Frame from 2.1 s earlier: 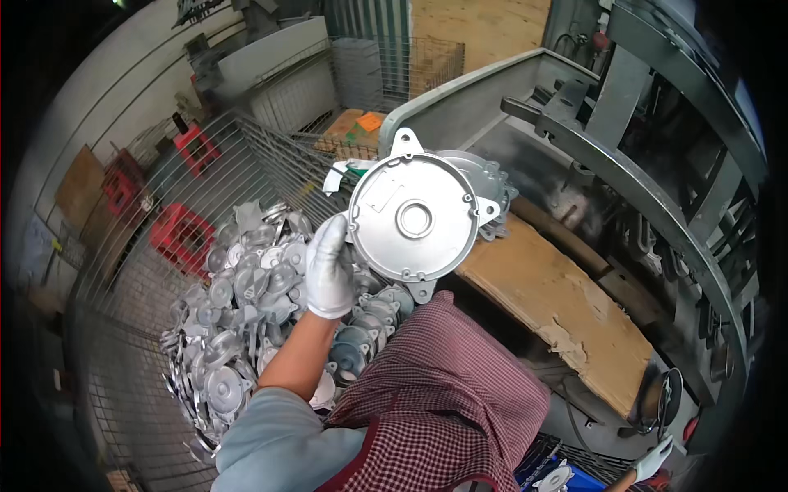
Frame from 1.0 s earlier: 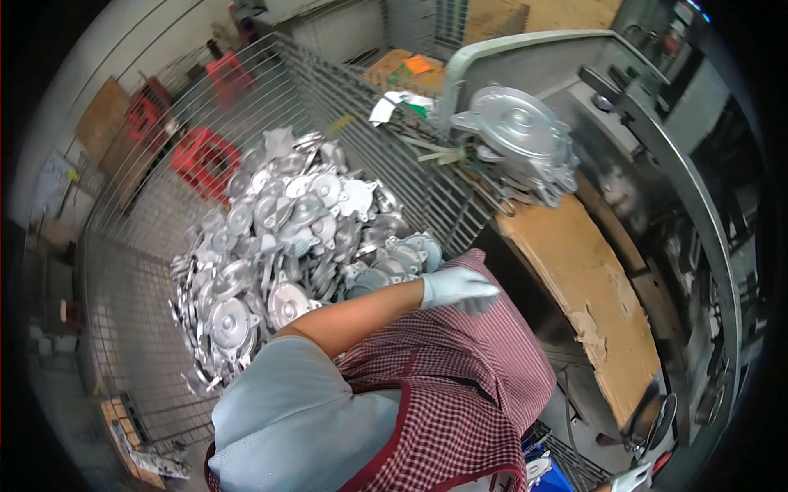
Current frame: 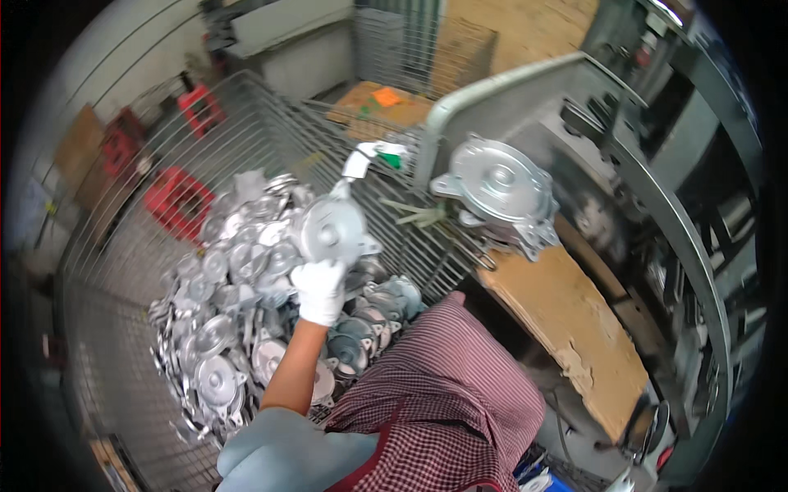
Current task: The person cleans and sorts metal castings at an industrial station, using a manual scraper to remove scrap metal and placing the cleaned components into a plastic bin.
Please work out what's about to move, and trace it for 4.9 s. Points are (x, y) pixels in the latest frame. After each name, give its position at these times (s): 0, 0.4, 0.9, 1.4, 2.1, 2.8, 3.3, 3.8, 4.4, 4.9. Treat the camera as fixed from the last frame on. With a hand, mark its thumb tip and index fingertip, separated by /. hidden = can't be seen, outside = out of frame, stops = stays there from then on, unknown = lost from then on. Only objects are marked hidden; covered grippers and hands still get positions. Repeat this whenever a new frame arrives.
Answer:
round silver casting with four lugs: (332, 231) (393, 182) (491, 181) (491, 181) (491, 181) (491, 181) (491, 181) (491, 181) hidden hidden
round silver casting with four lugs: hidden hidden hidden hidden hidden hidden (395, 299) (413, 291) (487, 201) (503, 184)
small brush with dark handle: (652, 440) (652, 440) (652, 440) (657, 437) (718, 337) (652, 432) stops
left hand: (342, 274)/(339, 268) (383, 252)/(393, 234) (601, 173)/(601, 145) (556, 299)/(560, 287) (480, 337)/(497, 329) (393, 303)/(403, 296) (396, 311)/(397, 278) (389, 273)/(386, 283) (493, 150)/(469, 167) (493, 179)/(480, 172)
right hand: (632, 467)/(624, 484) (631, 466)/(622, 483) (634, 467)/(638, 471) (647, 446)/(653, 445) (715, 352)/(716, 350) (656, 452)/(657, 452) (643, 471)/(654, 465) (648, 469)/(653, 466) stops

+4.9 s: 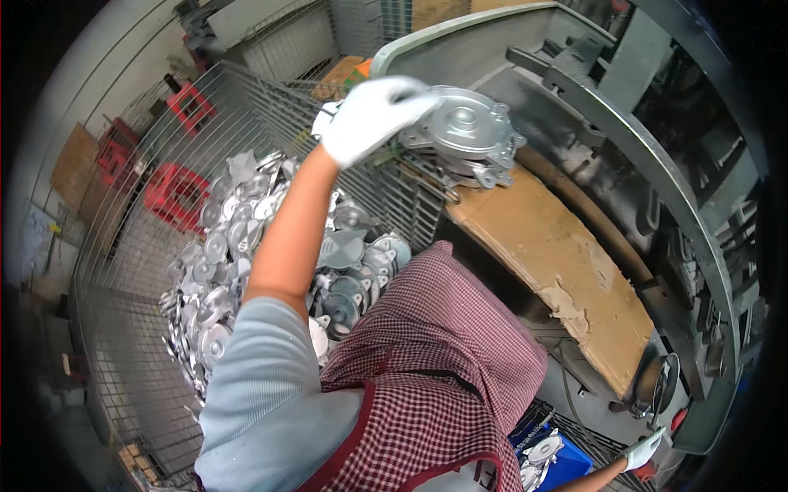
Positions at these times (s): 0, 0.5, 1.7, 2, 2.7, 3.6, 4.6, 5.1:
round silver casting with four lugs: (341, 248) (343, 251) (455, 116) (459, 112) (457, 112) (457, 112) (461, 99) (511, 128)
round silver casting with four lugs: (725, 276) (725, 276) (725, 276) (725, 276) (725, 276) (725, 276) (725, 276) (601, 166)
red air blow gun: (645, 470) (645, 470) (645, 470) (645, 470) (682, 409) (701, 286) (647, 469) (647, 469)
left hand: (434, 108)/(428, 107) (339, 297)/(336, 280) (409, 126)/(405, 121) (386, 98)/(417, 85) (523, 220)/(521, 210) (523, 222)/(520, 214) (446, 136)/(434, 117) (481, 205)/(472, 165)
right hand: (661, 429)/(662, 429) (662, 436)/(665, 435) (642, 444)/(660, 431) (652, 440)/(660, 445) (671, 400)/(678, 401) (687, 284)/(688, 296) (670, 313)/(680, 311) (575, 198)/(590, 192)

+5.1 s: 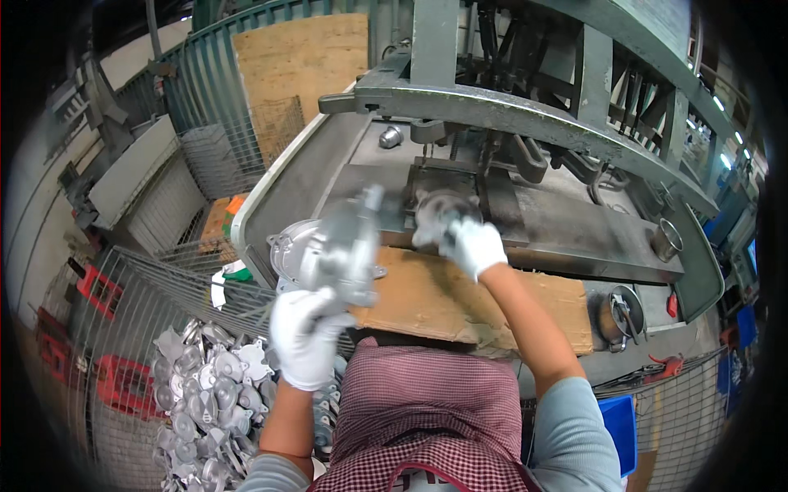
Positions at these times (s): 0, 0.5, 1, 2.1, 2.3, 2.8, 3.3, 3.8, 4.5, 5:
round silver casting with four lugs: (345, 252) (449, 207) (445, 185) stops
round silver casting with four lugs: (443, 218) (476, 315) (477, 315) (478, 313) (477, 312) (478, 312) (477, 314) (491, 349) (532, 394) (534, 403)
red air blow gun: (669, 367) (669, 367) (669, 367) (527, 354) (506, 316) (556, 322) (581, 368) (680, 354) (672, 365) (672, 365)
left hand: (355, 318)/(331, 297) (453, 231)/(447, 224) (466, 234)/(454, 207) (462, 347)/(452, 302) (462, 346)/(443, 293) (460, 346)/(450, 302) (462, 350)/(451, 323) (470, 398)/(455, 361) (494, 431)/(514, 381) (505, 399)/(505, 381)
right hand: (444, 247)/(454, 234) (497, 358)/(511, 347) (576, 370)/(592, 357) (515, 369)/(535, 359) (493, 327)/(514, 322) (543, 334)/(560, 329) (555, 385)/(562, 360) (674, 344)/(678, 356) (556, 383)/(539, 370) (565, 393)/(549, 382)

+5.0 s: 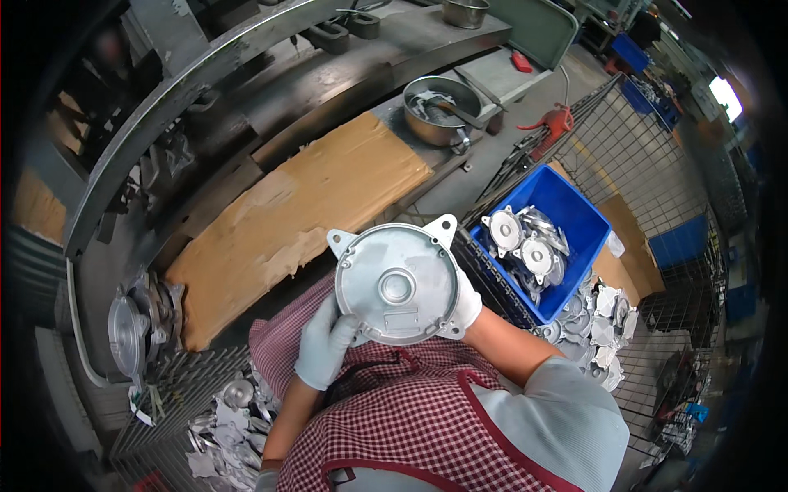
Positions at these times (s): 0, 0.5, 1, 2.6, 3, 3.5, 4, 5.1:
round silver casting with four lugs: (396, 285) (374, 291) (253, 259) (254, 259) (255, 259) (257, 256) (254, 269) (483, 258)
red air blow gun: (555, 124) (555, 124) (555, 124) (555, 124) (561, 116) (317, 210) (440, 113) (561, 123)
left hand: (353, 312)/(347, 287) (329, 318)/(339, 304) (224, 272)/(234, 277) (227, 277)/(235, 276) (231, 275)/(238, 275) (236, 271)/(241, 272) (229, 288)/(234, 284) (304, 304)/(291, 274)
right hand: (424, 249)/(394, 252) (400, 250)/(367, 257) (462, 126)/(477, 106) (465, 120)/(471, 106) (543, 109)/(564, 119) (327, 227)/(349, 204) (429, 133)/(441, 112) (520, 244)/(490, 241)

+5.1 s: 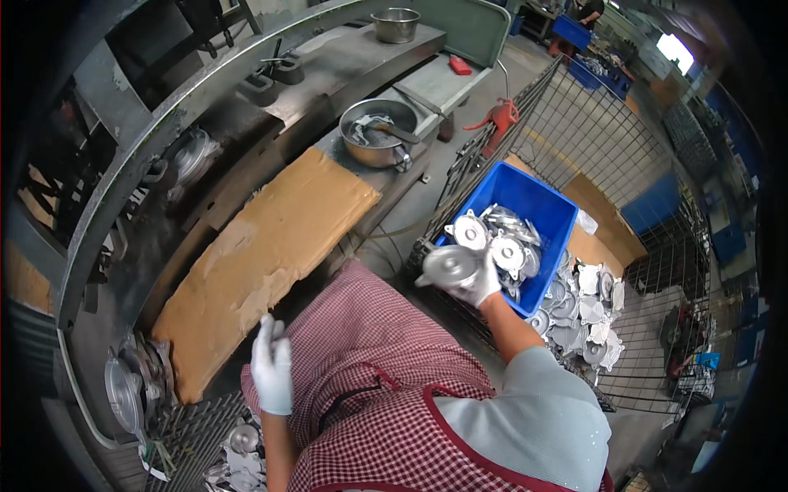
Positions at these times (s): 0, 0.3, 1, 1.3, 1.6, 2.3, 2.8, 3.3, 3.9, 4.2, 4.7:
round silver casting with four lugs: (451, 267) (507, 235) hidden hidden hidden hidden hidden hidden hidden hidden hidden
small brush with dark handle: (390, 129) (390, 129) (390, 129) (390, 129) (391, 129) (392, 128) (393, 127) (372, 98) (314, 70) (228, 121) (179, 155)
left hand: (282, 343)/(264, 316) (258, 346)/(242, 328) (214, 315)/(214, 317) (214, 313)/(212, 311) (212, 310)/(179, 302) (219, 315)/(203, 309) (213, 321)/(198, 315) stops
right hand: (485, 246)/(455, 249) (515, 231)/(510, 227) (453, 105)/(453, 98) (460, 107)/(457, 93) (437, 104)/(437, 88) (465, 116)/(463, 98) (419, 115)/(436, 111) (393, 114)/(398, 103) (303, 78)/(314, 75) (236, 121)/(244, 109) (151, 135)/(157, 124)

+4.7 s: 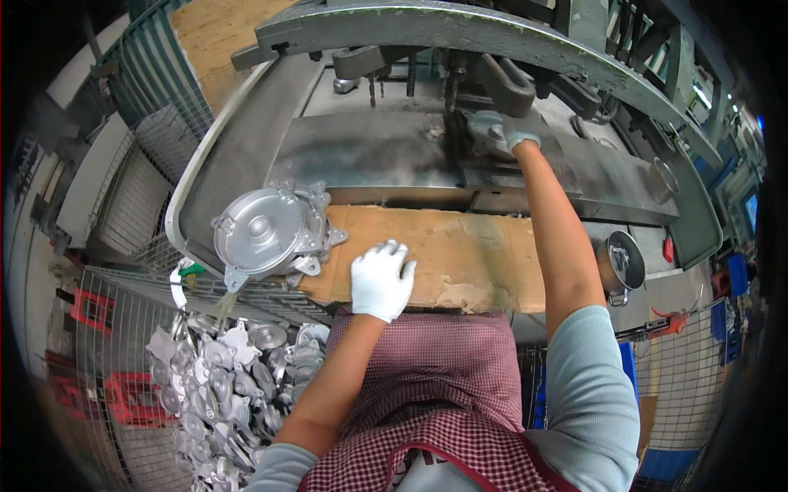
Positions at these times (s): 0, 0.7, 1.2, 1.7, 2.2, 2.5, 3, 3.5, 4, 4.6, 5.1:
small brush with dark handle: (518, 138) (439, 114) (509, 151) (572, 193) (633, 265) stops
left hand: (411, 263)/(403, 250) (410, 265)/(402, 254) (411, 264)/(404, 253) (407, 264)/(399, 248) (401, 261)/(394, 248) (404, 263)/(391, 234) (411, 268)/(400, 244) (399, 266)/(383, 229) (394, 264)/(384, 227) (392, 256)/(381, 225) (407, 264)/(392, 242)
right hand: (499, 93)/(502, 89) (469, 128)/(475, 123) (394, 92)/(402, 94) (583, 230)/(590, 218) (642, 272)/(643, 264) (653, 286)/(651, 287) (651, 288)/(648, 291) (648, 288)/(644, 295) (647, 285)/(642, 292) (648, 283)/(641, 294) (690, 308)/(697, 315)

